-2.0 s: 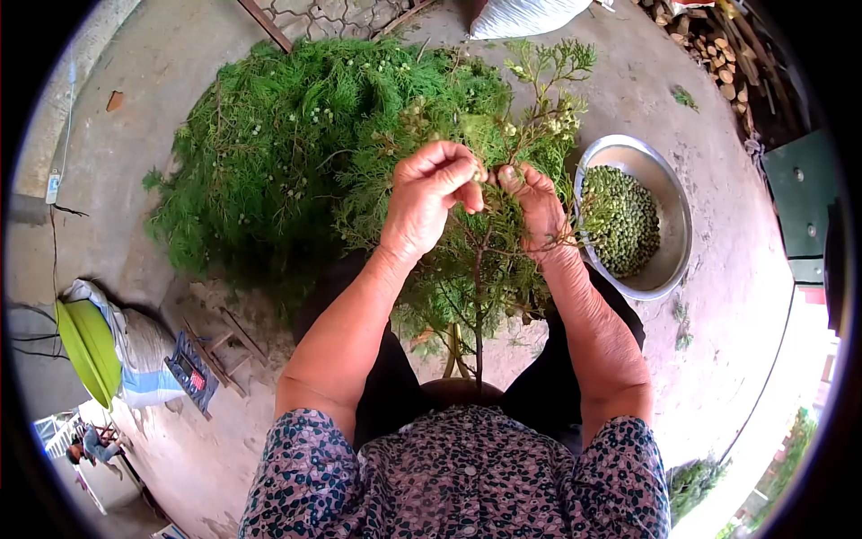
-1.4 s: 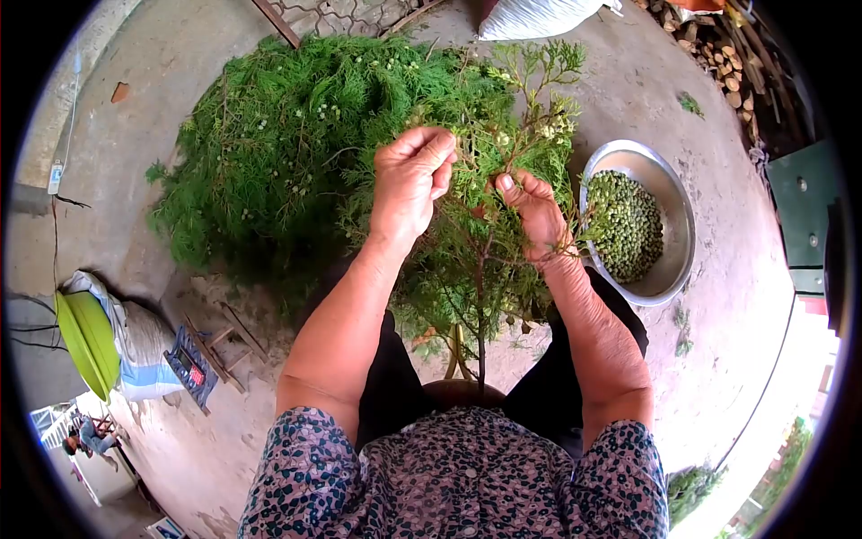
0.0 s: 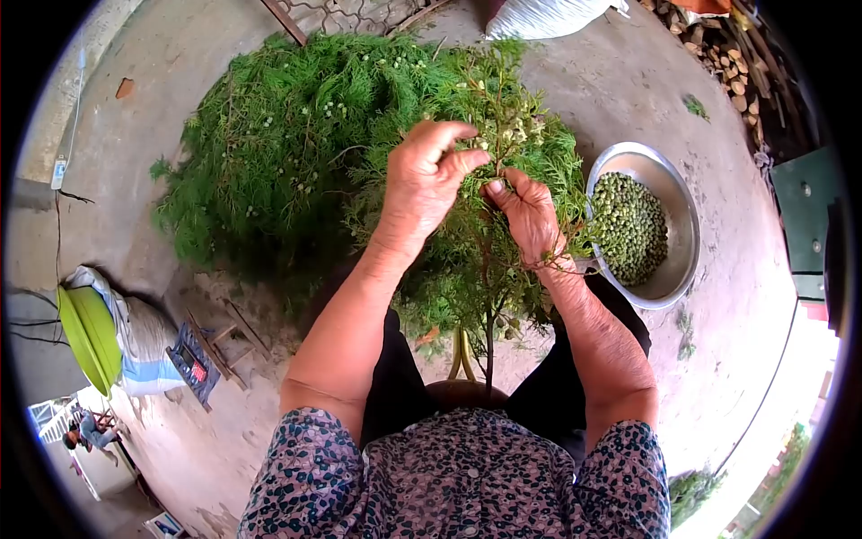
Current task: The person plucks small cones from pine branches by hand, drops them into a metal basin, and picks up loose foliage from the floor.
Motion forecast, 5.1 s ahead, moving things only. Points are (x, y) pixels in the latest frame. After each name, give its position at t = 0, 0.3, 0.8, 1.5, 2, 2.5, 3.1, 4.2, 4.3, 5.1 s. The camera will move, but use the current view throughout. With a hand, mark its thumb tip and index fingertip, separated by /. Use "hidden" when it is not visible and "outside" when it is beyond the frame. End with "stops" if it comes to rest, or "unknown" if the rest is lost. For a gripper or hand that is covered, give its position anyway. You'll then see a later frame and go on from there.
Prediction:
green conifer branch with small cones: (494, 222) (486, 223) (485, 225) (489, 220) (525, 226) (564, 195) (541, 237) (522, 312) (518, 302) (530, 226)
left hand: (487, 156)/(477, 133) (463, 129)/(460, 128) (443, 117)/(456, 118) (458, 133)/(457, 130) (591, 145)/(597, 154) (682, 251)/(679, 255) (440, 389)/(439, 374) (498, 140)/(507, 133) (517, 172)/(524, 164) (435, 78)/(423, 74)
right hand: (486, 185)/(484, 182) (487, 188)/(485, 188) (487, 194)/(482, 193) (490, 191)/(484, 197) (503, 191)/(502, 195) (587, 194)/(574, 195) (569, 197)/(568, 181) (589, 258)/(598, 190) (611, 267)/(614, 211) (467, 305)/(465, 284)

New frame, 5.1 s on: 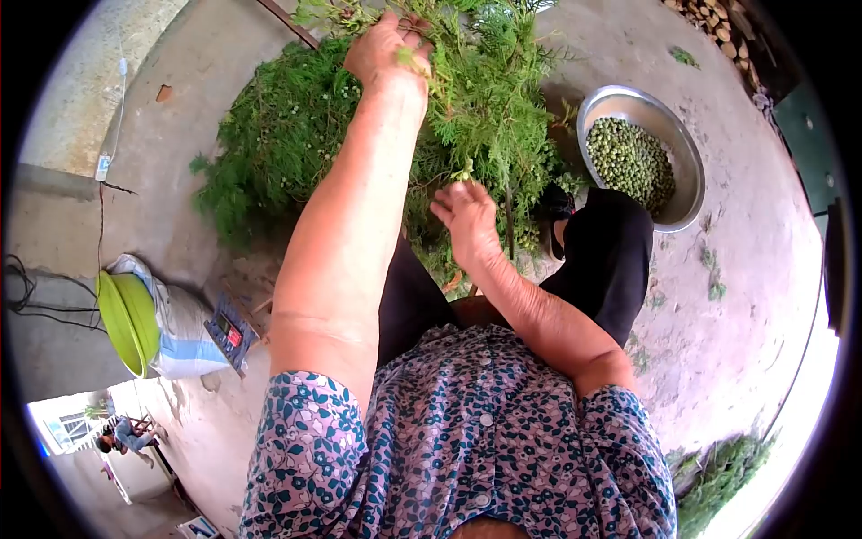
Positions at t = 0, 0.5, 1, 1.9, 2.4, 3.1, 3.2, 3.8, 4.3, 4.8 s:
green conifer branch with small cones: (482, 94) (472, 114) (462, 122) (398, 152) (383, 175) (386, 171) (385, 170) (372, 176) (370, 178) (380, 182)
left hand: (389, 10)/(390, 18) (392, 45)/(397, 51) (385, 70)/(393, 72) (312, 130)/(325, 123) (304, 146)/(319, 123) (324, 139)/(330, 119) (326, 139)/(332, 123) (304, 146)/(316, 131) (292, 132)/(303, 126) (304, 130)/(317, 128)
right hand: (459, 183)/(460, 176) (460, 179)/(450, 175) (457, 183)/(441, 175) (449, 231)/(438, 225) (450, 233)/(431, 247) (435, 246)/(427, 247) (433, 247)/(425, 248) (429, 263)/(418, 263) (444, 238)/(437, 235) (462, 206)/(459, 210)

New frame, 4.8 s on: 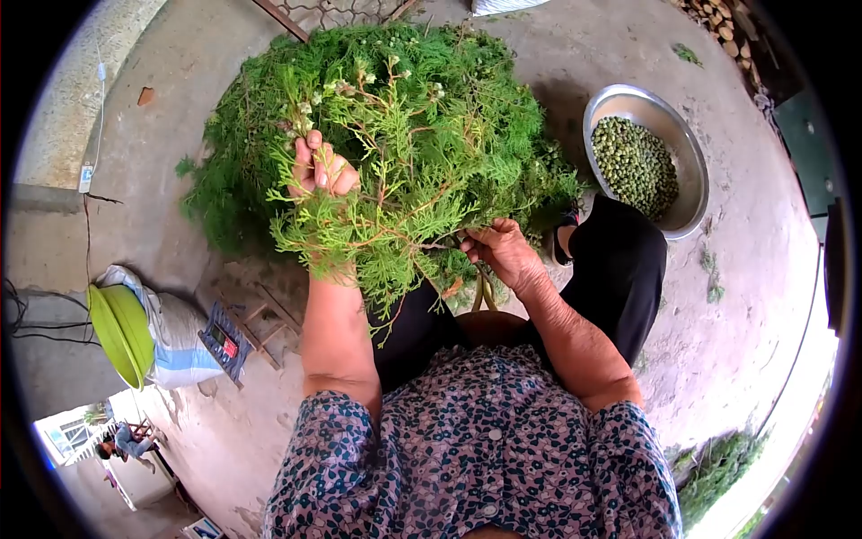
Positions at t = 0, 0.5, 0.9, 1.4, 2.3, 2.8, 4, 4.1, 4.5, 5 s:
green conifer branch with small cones: (384, 202) (438, 206) (472, 224) (485, 248) (488, 256) (520, 248) (515, 270) (516, 271) (525, 268) (529, 277)
left hand: (296, 144)/(311, 143) (371, 145)/(395, 154) (445, 174)/(462, 189) (467, 198)/(483, 213) (437, 229)/(445, 208) (484, 213)/(494, 208) (511, 224)/(517, 222) (515, 226)/(518, 228) (521, 238)/(529, 230) (519, 244)/(535, 234)
right hand: (471, 224)/(468, 228) (549, 169)/(542, 166) (528, 162)/(513, 159) (513, 174)/(511, 175) (594, 163)/(588, 167) (703, 136)/(684, 127) (524, 215)/(517, 223) (539, 204)/(529, 215) (685, 157)/(696, 140) (554, 221)/(553, 213)

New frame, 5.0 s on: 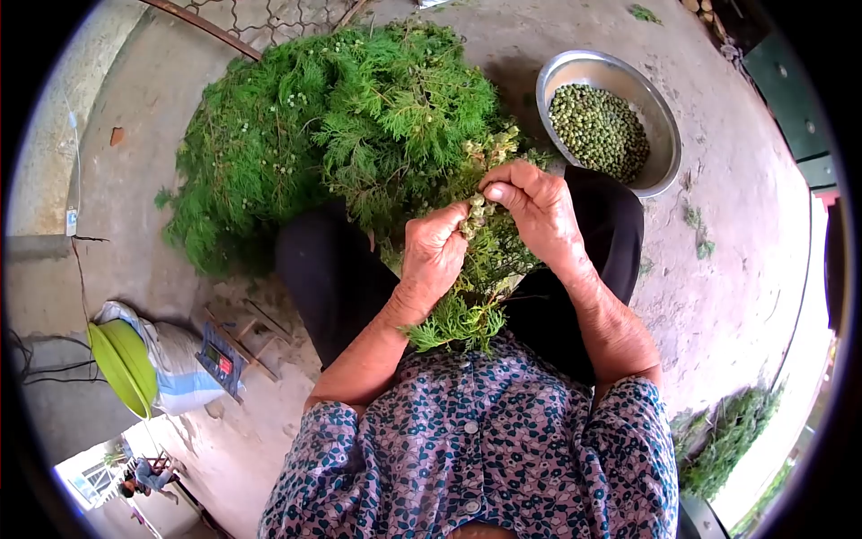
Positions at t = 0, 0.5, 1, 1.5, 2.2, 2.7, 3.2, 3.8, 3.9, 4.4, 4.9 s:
left hand: (463, 221)/(477, 208) (461, 222)/(466, 210) (464, 226)/(473, 215) (449, 226)/(467, 212) (472, 226)/(481, 214) (466, 231)/(484, 218) (482, 223)/(484, 218) (460, 231)/(484, 219) (466, 231)/(486, 220) (481, 217)/(478, 216) (481, 232)/(491, 224)
right hand: (489, 192)/(488, 184) (631, 114)/(637, 86) (493, 216)/(480, 200) (604, 159)/(610, 142) (489, 207)/(485, 195) (496, 216)/(500, 202) (596, 129)/(605, 104) (488, 211)/(487, 195) (508, 194)/(510, 177) (499, 202)/(486, 186) (493, 185)/(489, 185)

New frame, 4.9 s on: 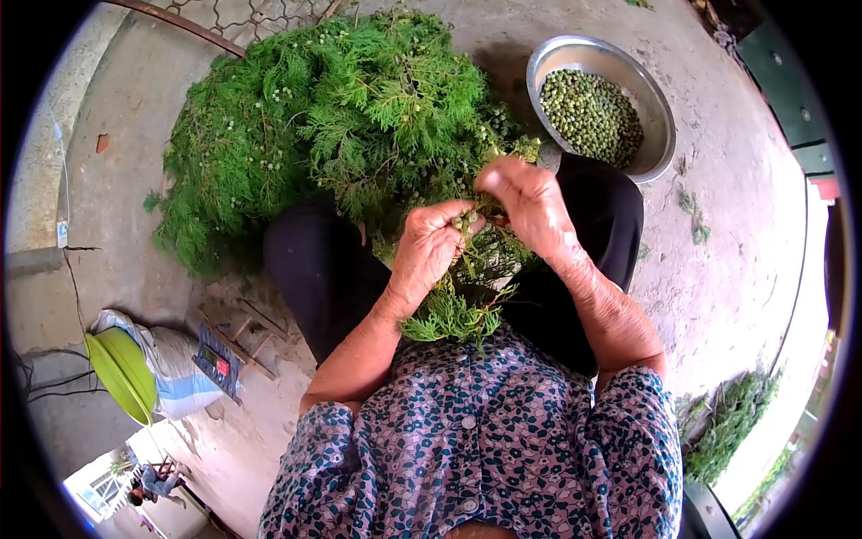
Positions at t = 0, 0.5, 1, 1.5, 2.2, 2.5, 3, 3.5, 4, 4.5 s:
green conifer branch with small cones: (475, 256) (478, 247) (470, 259) (469, 258) (467, 255) (470, 245) (468, 237) (458, 238) (461, 231) (474, 212)
left hand: (471, 221)/(481, 213) (474, 210)/(477, 204) (465, 213)/(470, 220) (454, 206)/(465, 213) (449, 203)/(462, 205) (457, 206)/(457, 218) (441, 194)/(451, 198) (420, 188)/(424, 191) (439, 204)/(436, 184) (428, 168)/(426, 138)
right hand: (482, 173)/(477, 173) (559, 123)/(571, 95) (462, 207)/(464, 196) (470, 209)/(457, 190) (464, 207)/(457, 190) (494, 171)/(491, 172) (551, 113)/(547, 95) (472, 241)/(491, 213) (484, 249)/(477, 230) (468, 189)/(460, 160)

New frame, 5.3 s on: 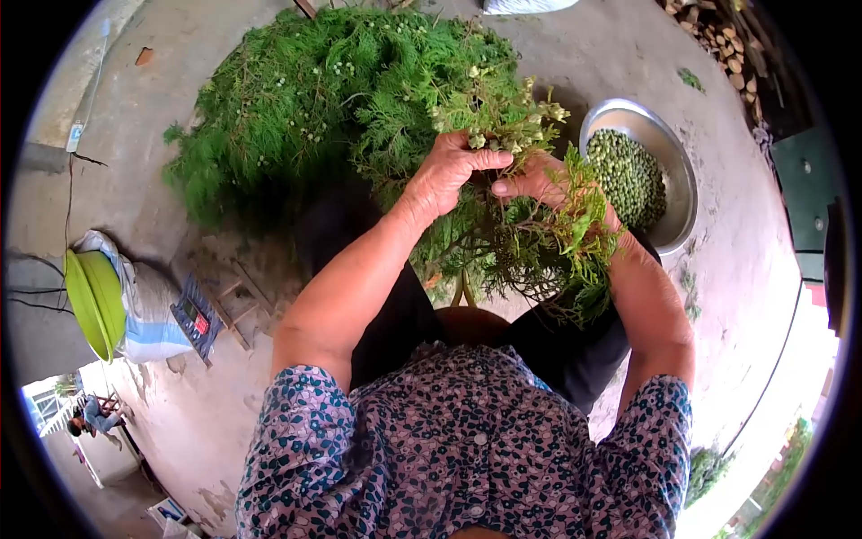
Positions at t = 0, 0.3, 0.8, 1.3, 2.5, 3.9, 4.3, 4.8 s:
green conifer branch with small cones: (519, 209) (505, 149) (493, 91) (485, 82) (402, 77) (441, 109) (446, 105) (483, 101)
left hand: (510, 160)/(507, 142) (485, 102)/(481, 94) (485, 49)/(474, 40) (511, 43)/(495, 18) (495, 27)/(495, 25) (471, 35)/(476, 31) (467, 26)/(468, 26) (492, 47)/(492, 45)
right hand: (490, 185)/(484, 159) (617, 66)/(611, 50) (506, 94)/(502, 76) (505, 67)/(499, 70) (507, 66)/(489, 69) (462, 121)/(452, 135) (457, 125)/(448, 138) (553, 54)/(541, 49)

